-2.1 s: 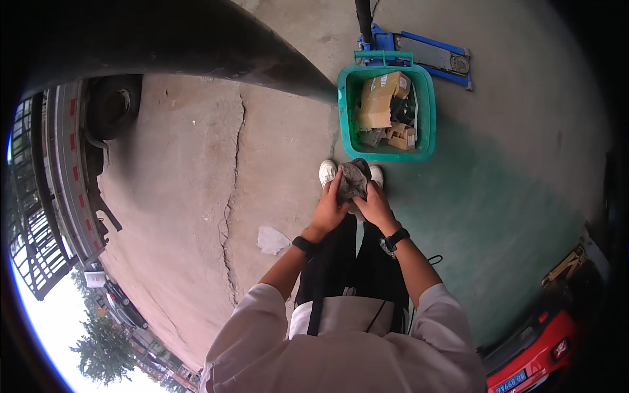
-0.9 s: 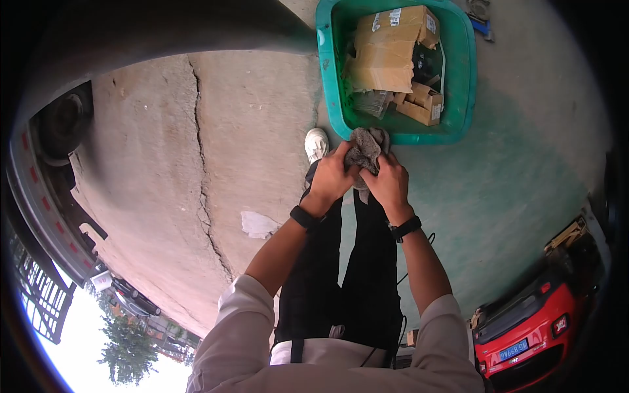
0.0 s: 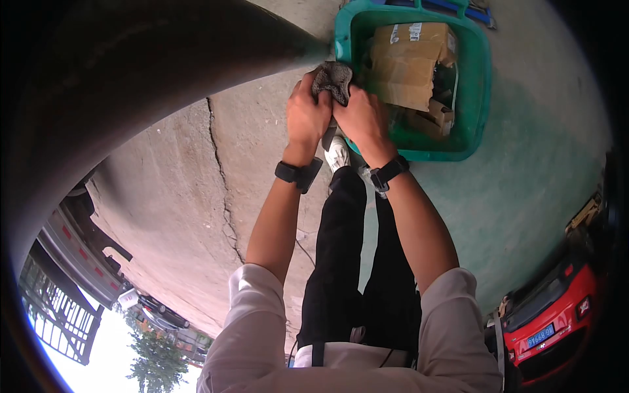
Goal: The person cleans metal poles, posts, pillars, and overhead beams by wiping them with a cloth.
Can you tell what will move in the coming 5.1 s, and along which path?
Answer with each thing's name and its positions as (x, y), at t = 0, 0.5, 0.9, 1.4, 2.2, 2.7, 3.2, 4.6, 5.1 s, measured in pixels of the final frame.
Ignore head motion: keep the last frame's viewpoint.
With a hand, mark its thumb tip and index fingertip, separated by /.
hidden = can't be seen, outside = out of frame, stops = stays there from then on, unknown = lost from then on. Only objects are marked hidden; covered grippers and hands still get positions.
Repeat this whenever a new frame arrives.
gray-brown cleaning cloth: (333, 82) (369, 175) (477, 147) (483, 142) (490, 77) (486, 118) (512, 174) hidden hidden
left hand: (323, 97)/(318, 77) (362, 186)/(358, 163) (470, 171)/(467, 130) (486, 149)/(474, 133) (493, 84)/(480, 71) (486, 127)/(472, 114) (507, 168)/(489, 159) unknown
right hand: (330, 101)/(346, 99) (368, 193)/(379, 180) (466, 163)/(478, 143) (481, 164)/(487, 148) (492, 102)/(497, 87) (485, 144)/(490, 131) (524, 187)/(522, 172) unknown

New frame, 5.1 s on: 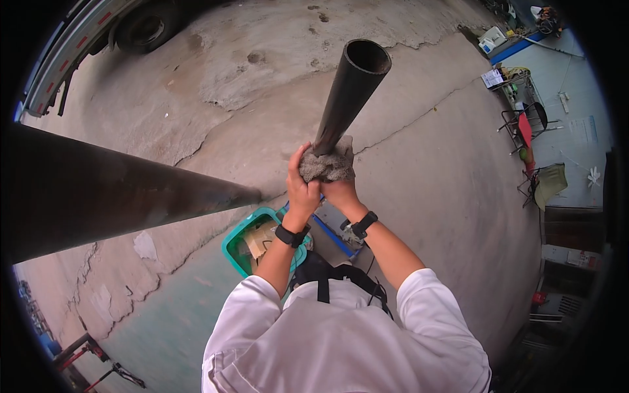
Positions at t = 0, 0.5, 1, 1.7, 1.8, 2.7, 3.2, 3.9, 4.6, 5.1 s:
gray-brown cleaning cloth: (328, 163) (346, 148) (343, 151) (332, 152) (325, 158) (325, 175) (292, 131) (139, 144) (179, 155) (162, 174)
left hand: (312, 177)/(299, 145) (324, 170)/(278, 108) (323, 165)/(298, 118) (341, 173)/(287, 185) (334, 179)/(290, 186) (339, 169)/(308, 213) (305, 120)/(289, 150) (156, 107)/(129, 96) (179, 109)/(156, 121) (170, 131)/(146, 153)
right hand: (310, 178)/(316, 155) (313, 172)/(320, 140) (318, 169)/(325, 137) (344, 178)/(328, 143) (340, 180)/(320, 149) (345, 179)/(315, 174) (306, 119)/(279, 131) (177, 146)/(156, 166) (207, 154)/(187, 166) (200, 164)/(184, 174)

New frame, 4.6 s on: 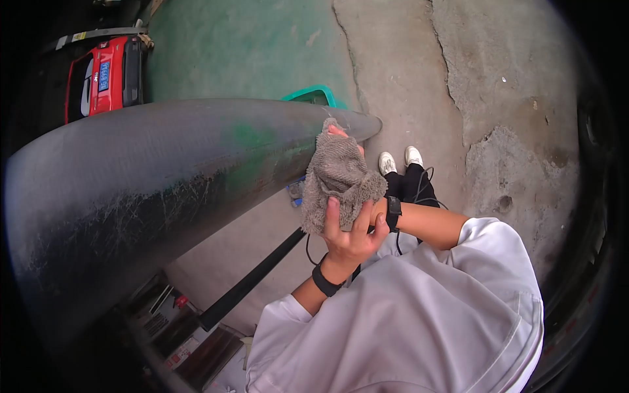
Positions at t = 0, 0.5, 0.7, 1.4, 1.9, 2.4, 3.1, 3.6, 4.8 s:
gray-brown cleaning cloth: (339, 177) (361, 115) (356, 154) (371, 147) (362, 134) (356, 155) (352, 129) (407, 22) hidden
left hand: (381, 209)/(372, 190) (401, 154)/(383, 118) (393, 188)/(378, 161) (382, 169)/(374, 149) (391, 164)/(379, 141) (379, 194)/(362, 177) (388, 159)/(373, 141) (428, 30)/(417, 17) unknown
right hand: (338, 193)/(338, 166) (355, 160)/(355, 136) (343, 176)/(347, 152) (364, 167)/(365, 144) (347, 160)/(346, 129) (353, 181)/(346, 143) (358, 152)/(350, 116) (411, 42)/(403, 31) unknown

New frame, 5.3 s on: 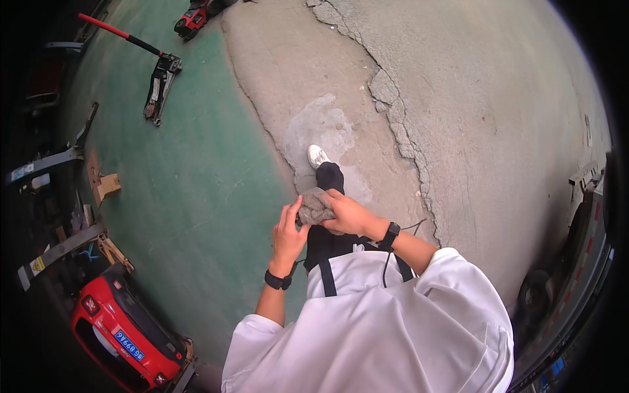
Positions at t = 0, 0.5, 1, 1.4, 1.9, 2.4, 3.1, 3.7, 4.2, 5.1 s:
gray-brown cleaning cloth: (316, 207) outside hidden hidden hidden hidden hidden hidden outside outside
left hand: (309, 223)/(303, 197) outside unknown
right hand: (325, 224)/(318, 200) outside unknown

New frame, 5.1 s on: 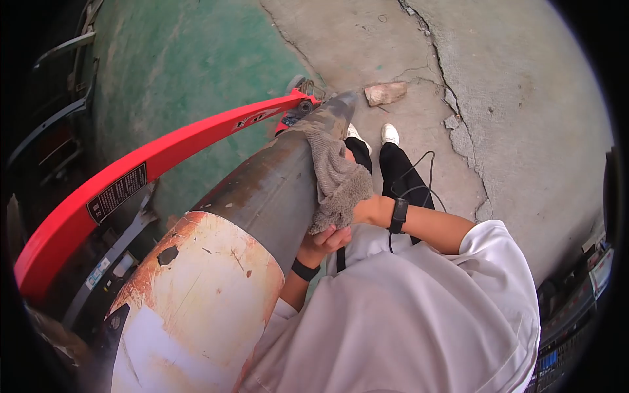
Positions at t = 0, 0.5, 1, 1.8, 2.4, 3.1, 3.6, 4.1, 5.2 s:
gray-brown cleaning cloth: (336, 179) (310, 204) (233, 277) (289, 32) outside hidden hidden hidden hidden
left hand: (346, 230)/(349, 225) (344, 230)/(349, 230) (379, 249)/(382, 279) (352, 36)/(299, 31) unknown
right hand: (323, 206)/(321, 159) (299, 228)/(272, 186) (280, 291)/(205, 245) (315, 62)/(314, 49) outside unknown

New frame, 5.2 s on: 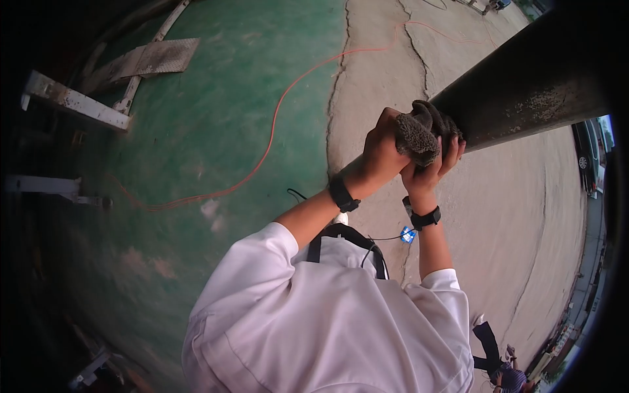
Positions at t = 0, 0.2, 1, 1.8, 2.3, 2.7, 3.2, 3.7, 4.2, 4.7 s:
gray-brown cleaning cloth: (425, 132) (462, 147) (495, 171) (487, 163) (443, 173) (461, 142) (450, 156) (428, 172) (424, 139) (437, 102)
left hand: (423, 148)/(414, 126) (449, 153)/(449, 126) (484, 196)/(500, 167) (488, 192)/(517, 182) (449, 207)/(471, 188) (466, 187)/(487, 158) (459, 206)/(480, 191) (418, 207)/(437, 193) (417, 172)/(405, 126) (424, 127)/(422, 108)
right hand: (409, 151)/(436, 137) (433, 157)/(470, 154) (448, 182)/(472, 168) (434, 188)/(447, 168) (388, 212)/(393, 193) (422, 178)/(430, 159) (406, 207)/(408, 185) (379, 200)/(380, 183) (396, 156)/(411, 143) (400, 129)/(423, 116)

